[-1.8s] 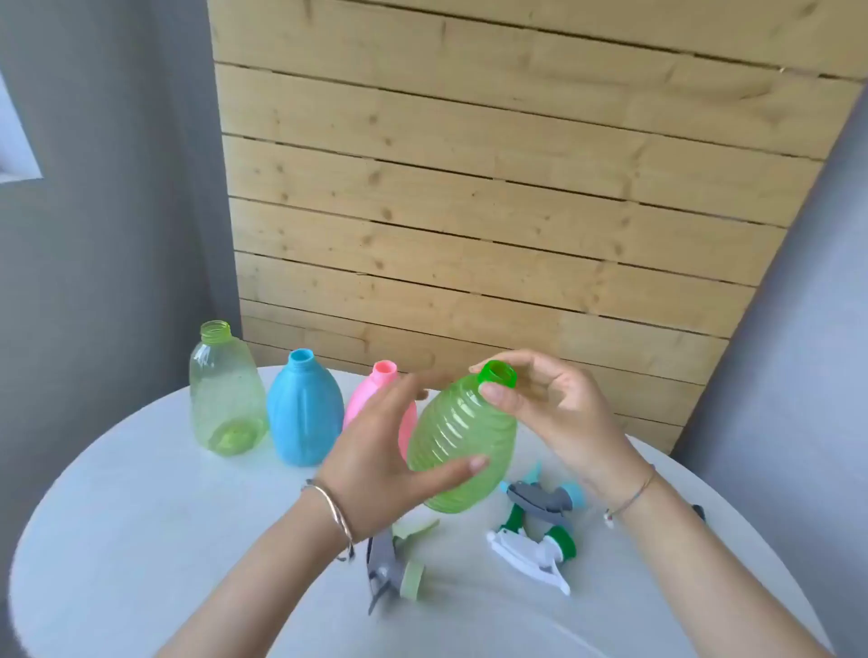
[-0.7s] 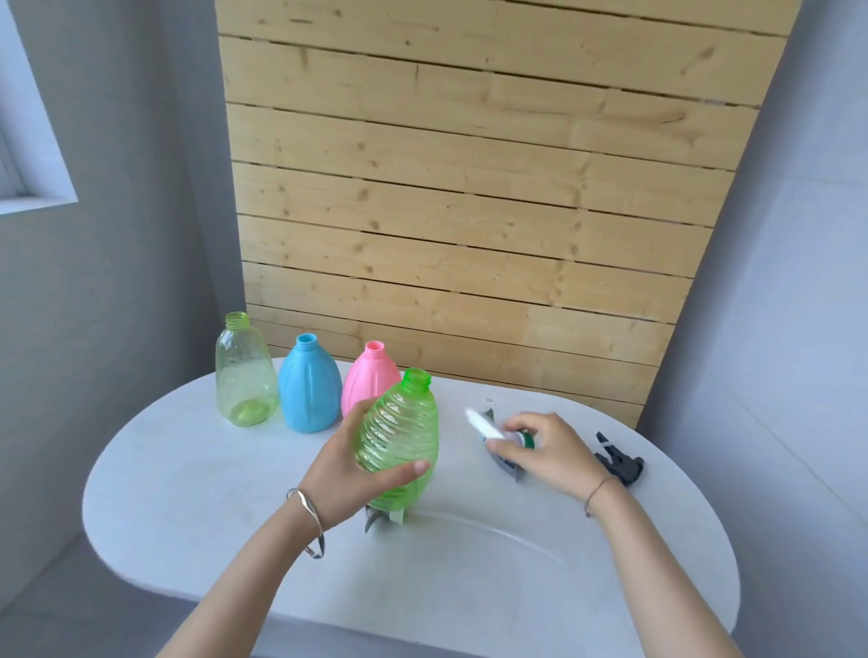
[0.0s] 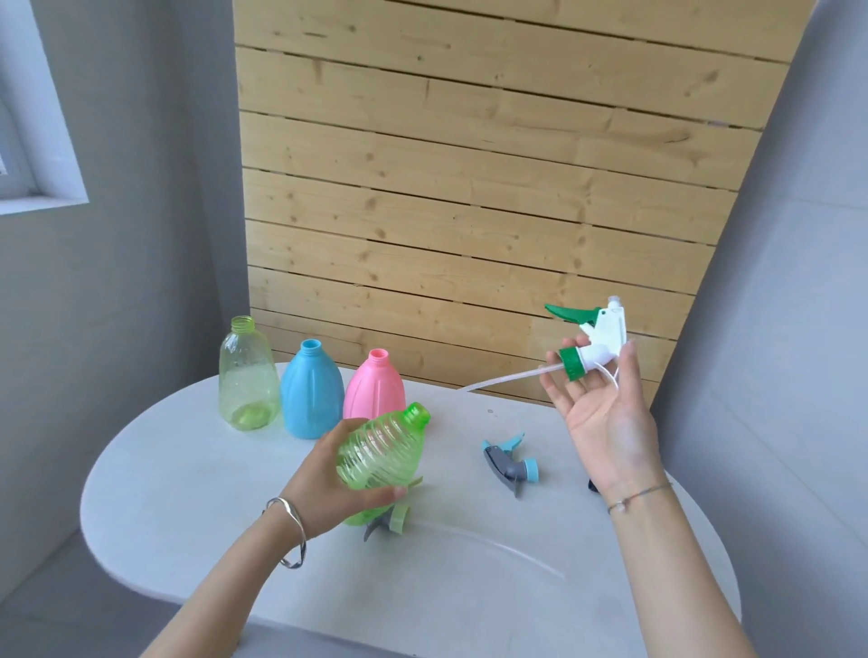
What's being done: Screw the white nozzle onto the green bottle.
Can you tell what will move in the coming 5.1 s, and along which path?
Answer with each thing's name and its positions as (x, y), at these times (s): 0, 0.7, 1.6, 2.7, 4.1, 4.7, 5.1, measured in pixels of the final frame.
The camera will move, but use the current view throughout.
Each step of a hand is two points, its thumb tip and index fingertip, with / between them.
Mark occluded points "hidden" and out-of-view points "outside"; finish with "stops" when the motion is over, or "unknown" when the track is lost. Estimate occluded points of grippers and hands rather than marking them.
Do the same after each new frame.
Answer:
ribbed green bottle: (381, 457) (410, 463) (442, 535) (449, 536) (441, 540) stops
white spray nozzle with green trigger: (599, 335) (477, 375) (452, 443) (459, 442) (455, 446) stops
left hand: (403, 489)/(376, 422) (432, 502)/(414, 428) (448, 513)/(433, 437) (453, 437)/(452, 432) (450, 443)/(445, 439) stops
right hand: (625, 339)/(578, 333) (457, 397)/(446, 398) (445, 474)/(443, 464) (449, 485)/(448, 462) (431, 485)/(439, 453) (441, 489)/(440, 455) (444, 489)/(433, 462)

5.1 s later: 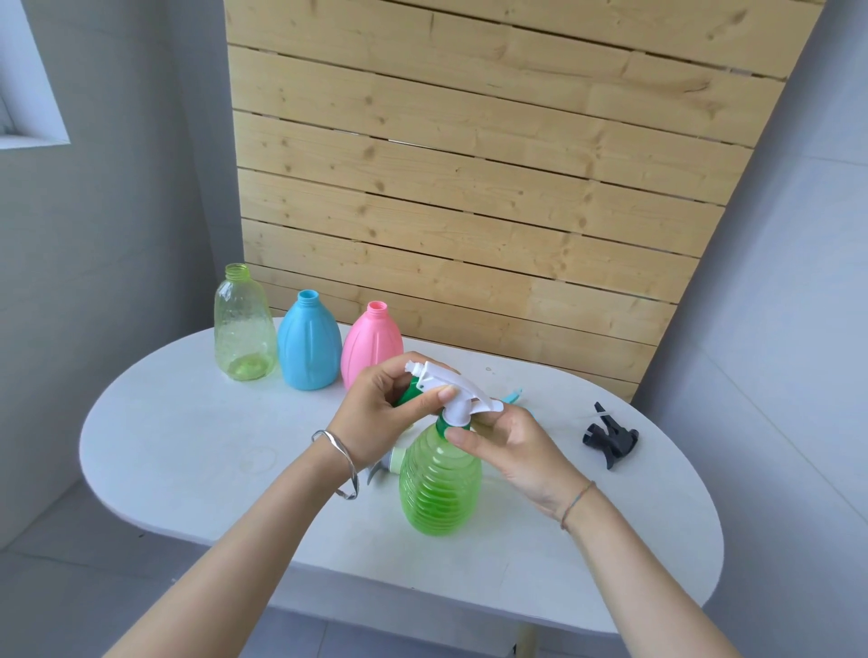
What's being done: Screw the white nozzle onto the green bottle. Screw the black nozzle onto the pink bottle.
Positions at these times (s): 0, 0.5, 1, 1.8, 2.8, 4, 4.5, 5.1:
ribbed green bottle: (439, 482) (442, 483) (441, 483) (449, 432) (440, 351) (432, 367) stops
white spray nozzle with green trigger: (453, 389) (455, 390) (450, 387) (509, 335) (468, 282) (445, 300) stops
left hand: (448, 391)/(450, 387) (451, 391)/(456, 386) (446, 390)/(449, 384) (465, 462)/(458, 390) (354, 386)/(349, 368) (334, 370)/(332, 354) (323, 359)/(321, 343) (390, 384)/(345, 312)
right hand: (442, 434)/(432, 408) (434, 437)/(453, 411) (448, 437)/(450, 411) (487, 381)/(478, 363) (449, 316)/(454, 298) (431, 347)/(450, 311) (353, 295)/(369, 267) (373, 306)/(378, 286)

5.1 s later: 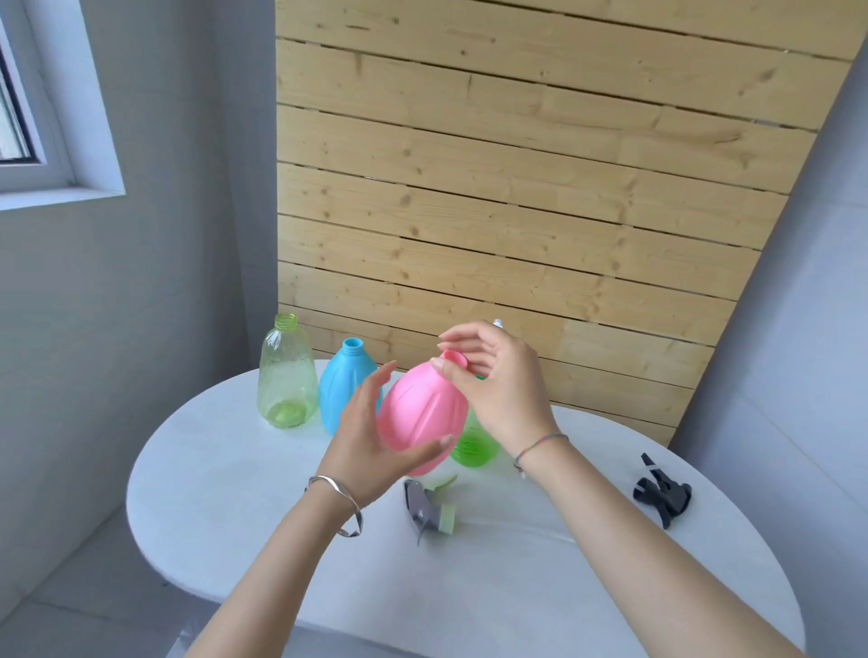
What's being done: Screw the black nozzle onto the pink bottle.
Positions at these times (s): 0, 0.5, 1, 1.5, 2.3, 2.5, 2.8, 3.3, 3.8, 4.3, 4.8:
pink bottle: (423, 414) (508, 475) (525, 494) (522, 493) (510, 484) (501, 478) (475, 463) (433, 453) (512, 497) (513, 532) (505, 552)
black spray nozzle: (665, 494) (665, 494) (666, 491) (660, 504) (655, 437) (641, 448) (675, 409) (644, 429) (624, 428) (575, 459) (551, 459)
gray spray nozzle with blue trigger: (552, 476) (552, 476) (552, 476) (564, 472) (574, 489) stops
left hand: (449, 443)/(398, 365) (555, 503)/(514, 425) (574, 524)/(539, 444) (572, 524)/(536, 446) (559, 514)/(519, 436) (550, 506)/(504, 428) (520, 489)/(481, 416) (473, 478)/(436, 410) (559, 538)/(521, 445) (556, 569)/(524, 482) (515, 465)/(511, 447)
right hand: (433, 364)/(439, 344) (624, 434)/(631, 426) (636, 498)/(654, 476) (635, 469)/(661, 462) (670, 383)/(644, 389) (637, 389)/(631, 399) (636, 384)/(640, 386) (598, 412)/(603, 416) (567, 442)/(588, 412) (541, 493)/(550, 458) (534, 478)/(542, 404)

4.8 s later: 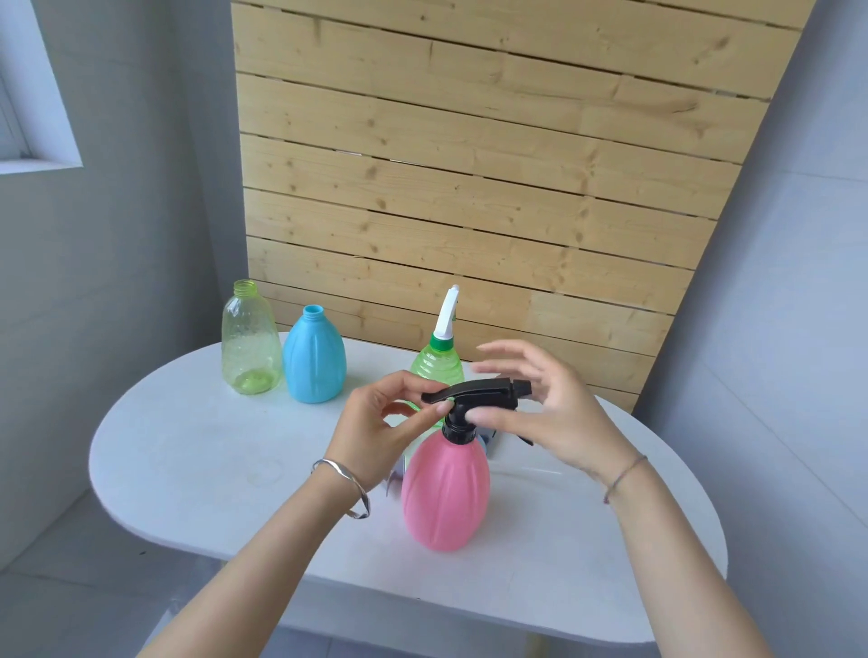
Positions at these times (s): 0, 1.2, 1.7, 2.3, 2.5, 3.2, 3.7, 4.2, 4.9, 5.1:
pink bottle: (446, 493) (440, 489) (439, 493) (451, 488) (455, 489) (469, 490) (472, 489) (460, 455) (334, 377) (321, 367)
black spray nozzle: (477, 399) (450, 403) (452, 396) (478, 393) (480, 396) (490, 394) (492, 390) (487, 345) (342, 264) (322, 264)
left hand: (450, 410)/(449, 394) (472, 503)/(464, 427) (462, 507)/(456, 423) (453, 522)/(445, 430) (469, 528)/(453, 436) (487, 519)/(461, 439) (486, 525)/(466, 442) (478, 494)/(459, 404) (355, 409)/(323, 338) (347, 397)/(313, 331)
right hand: (466, 419)/(478, 354) (431, 439)/(442, 413) (437, 441)/(427, 418) (446, 432)/(443, 414) (450, 439)/(443, 414) (466, 438)/(455, 415) (470, 435)/(460, 414) (472, 381)/(459, 362) (317, 301)/(314, 284) (306, 266)/(302, 292)

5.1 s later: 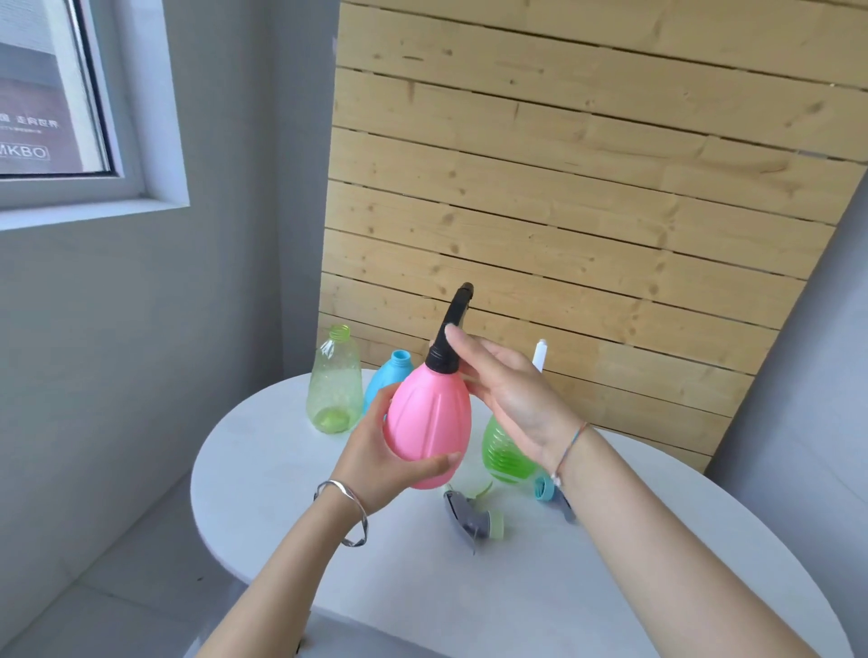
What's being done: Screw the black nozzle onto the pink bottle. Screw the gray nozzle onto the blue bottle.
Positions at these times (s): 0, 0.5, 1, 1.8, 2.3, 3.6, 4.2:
pink bottle: (429, 423) (448, 413) (455, 408) (452, 418) (454, 418) (500, 422) (500, 422)
black spray nozzle: (450, 328) (468, 340) (477, 344) (472, 351) (473, 352) (484, 352) (484, 352)
blue bottle: (385, 381) (385, 381) (385, 381) (385, 381) (385, 381) (424, 423) (461, 441)
left hand: (459, 458)/(419, 384) (418, 428)/(378, 380) (401, 413)/(378, 386) (402, 415)/(382, 389) (402, 417)/(382, 394) (460, 456)/(421, 389) (508, 470)/(462, 405)
right hand: (443, 333)/(424, 351) (455, 336)/(450, 354) (463, 340)/(459, 354) (461, 346)/(456, 362) (464, 347)/(457, 365) (444, 380)/(450, 361) (539, 471)/(572, 452)

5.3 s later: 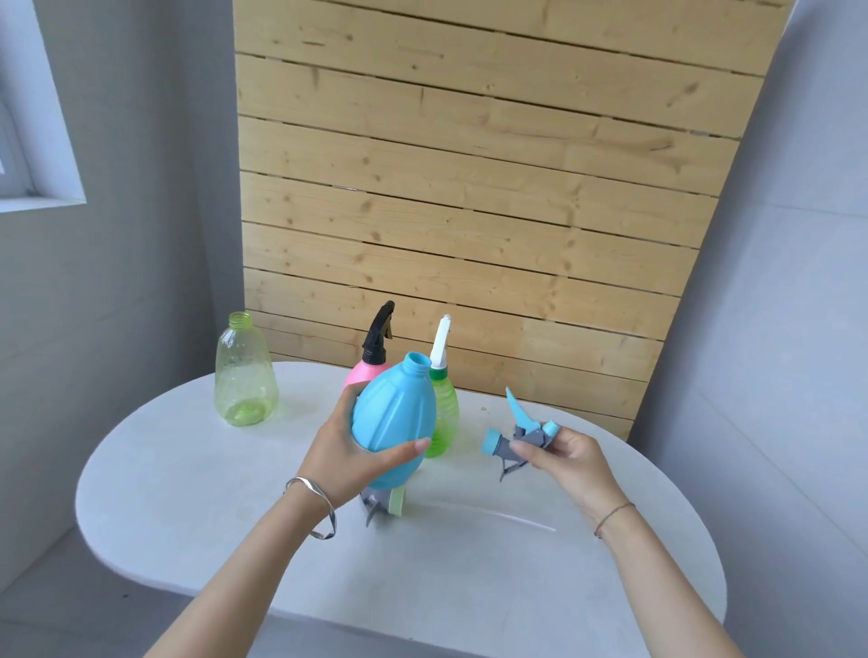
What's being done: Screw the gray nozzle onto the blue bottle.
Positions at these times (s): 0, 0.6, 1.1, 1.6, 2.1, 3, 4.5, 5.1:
blue bottle: (395, 419) (371, 420) (398, 437) (452, 497) (442, 514) (433, 516) stops
gray spray nozzle with blue trigger: (522, 440) (570, 391) (543, 372) (475, 394) (452, 418) (439, 422) (434, 429) (437, 419)
left hand: (425, 446)/(386, 387) (403, 449)/(364, 391) (418, 481)/(393, 395) (484, 525)/(452, 447) (464, 540)/(450, 456) (445, 434)/(433, 406) (445, 524)/(448, 453) (446, 521)/(443, 450)
right hand: (514, 447)/(514, 437) (538, 396)/(554, 381) (509, 396)/(526, 366) (462, 439)/(457, 409) (437, 461)/(439, 434) (428, 458)/(423, 433) (439, 460)/(420, 434) (421, 464)/(417, 438)

